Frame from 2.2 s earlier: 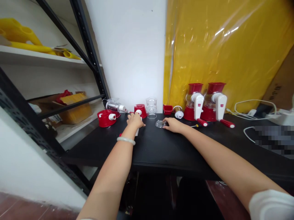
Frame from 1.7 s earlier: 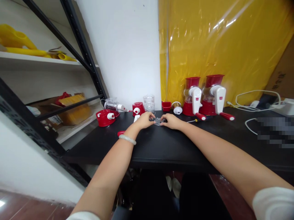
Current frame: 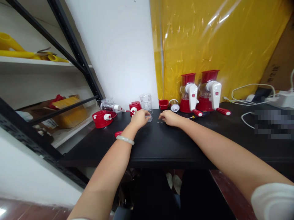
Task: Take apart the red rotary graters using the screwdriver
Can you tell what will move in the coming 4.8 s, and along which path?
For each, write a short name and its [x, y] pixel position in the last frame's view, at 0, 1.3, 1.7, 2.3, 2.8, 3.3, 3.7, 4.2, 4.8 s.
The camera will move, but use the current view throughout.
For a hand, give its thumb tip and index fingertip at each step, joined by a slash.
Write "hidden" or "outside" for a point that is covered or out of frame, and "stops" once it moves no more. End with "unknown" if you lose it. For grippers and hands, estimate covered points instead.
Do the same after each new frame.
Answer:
white crank handle with red grip: [130, 121] [130, 121] [130, 124] [143, 106] [144, 110] [138, 108] [130, 107] [126, 102] [137, 105]
black and yellow screwdriver: [192, 117] [192, 117] [192, 117] [192, 117] [191, 117] [200, 123] [195, 104] [172, 101] [174, 103]
left hand: [150, 118]/[150, 116] [135, 113]/[130, 112] [137, 122]/[133, 119] [152, 108]/[150, 99] [153, 112]/[153, 103] [151, 111]/[151, 104] [148, 105]/[147, 102] [138, 105]/[137, 104] [143, 107]/[142, 106]
right hand: [164, 119]/[159, 120] [165, 124]/[164, 125] [174, 128]/[172, 130] [213, 111]/[205, 105] [204, 117]/[196, 114] [214, 123]/[211, 121] [211, 111]/[208, 105] [184, 105]/[181, 100] [184, 107]/[181, 102]

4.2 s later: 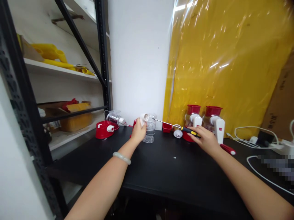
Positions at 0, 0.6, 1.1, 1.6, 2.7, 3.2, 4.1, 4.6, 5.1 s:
white crank handle with red grip: [142, 123] [147, 125] [148, 126] stops
left hand: [145, 124]/[144, 123] [149, 127]/[148, 125] [150, 127]/[148, 126] [150, 128]/[150, 126] stops
right hand: [190, 134]/[188, 129] [191, 136]/[188, 130] [191, 136]/[188, 130] [189, 137]/[189, 133] [210, 123]/[199, 130] [199, 127]/[204, 120] [205, 124]/[200, 127] [198, 128]/[200, 122] [198, 128]/[203, 122]

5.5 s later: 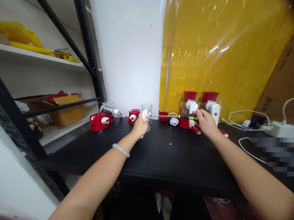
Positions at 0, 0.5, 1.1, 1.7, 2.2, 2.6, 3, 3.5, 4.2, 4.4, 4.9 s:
right hand: [196, 111]/[195, 116] [198, 110]/[195, 115] [194, 113]/[193, 108] [194, 113]/[197, 108] [192, 115]/[195, 109] [192, 115]/[196, 108] [197, 110]/[195, 112] [200, 109]/[194, 116] unknown

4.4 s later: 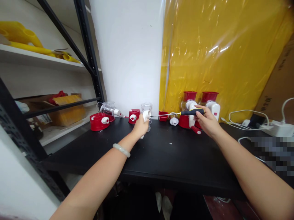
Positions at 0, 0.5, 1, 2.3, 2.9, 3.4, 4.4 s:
right hand: [195, 112]/[195, 107] [198, 111]/[196, 108] [198, 110]/[197, 107] [200, 109]/[195, 113] [197, 110]/[196, 112] stops

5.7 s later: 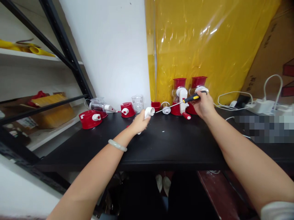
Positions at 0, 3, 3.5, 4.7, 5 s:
white crank handle with red grip: [147, 115] [150, 116] [148, 115] [154, 118] [154, 118]
black and yellow screwdriver: [182, 102] [191, 105] [177, 112] [164, 120] [162, 121]
left hand: [150, 118]/[149, 115] [152, 120]/[151, 118] [150, 118]/[149, 116] [156, 121]/[155, 119] [156, 122]/[155, 120]
right hand: [197, 91]/[200, 93] [217, 88]/[214, 90] [175, 114]/[175, 110] [163, 121]/[162, 118] [161, 122]/[162, 119]

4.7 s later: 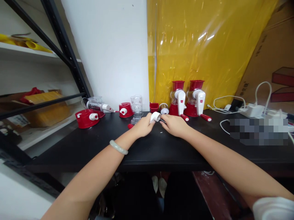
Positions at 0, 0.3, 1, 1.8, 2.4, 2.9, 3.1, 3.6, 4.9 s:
white crank handle with red grip: [153, 119] [153, 119] [153, 118] [153, 118] [154, 119] [154, 119] [154, 119] [154, 119] [141, 112]
left hand: [154, 122]/[154, 120] [155, 123]/[154, 121] [156, 123]/[155, 121] [156, 123]/[155, 121] [156, 123]/[155, 121] [156, 123]/[155, 121] [156, 123]/[155, 121] [155, 123]/[154, 121] [147, 114]/[144, 110]
right hand: [161, 122]/[161, 120] [160, 123]/[160, 120] [160, 122]/[160, 119] [162, 122]/[161, 121] [160, 122]/[162, 118] [160, 121]/[161, 119] [160, 121]/[161, 119] [162, 122]/[162, 119] [170, 128]/[172, 125]

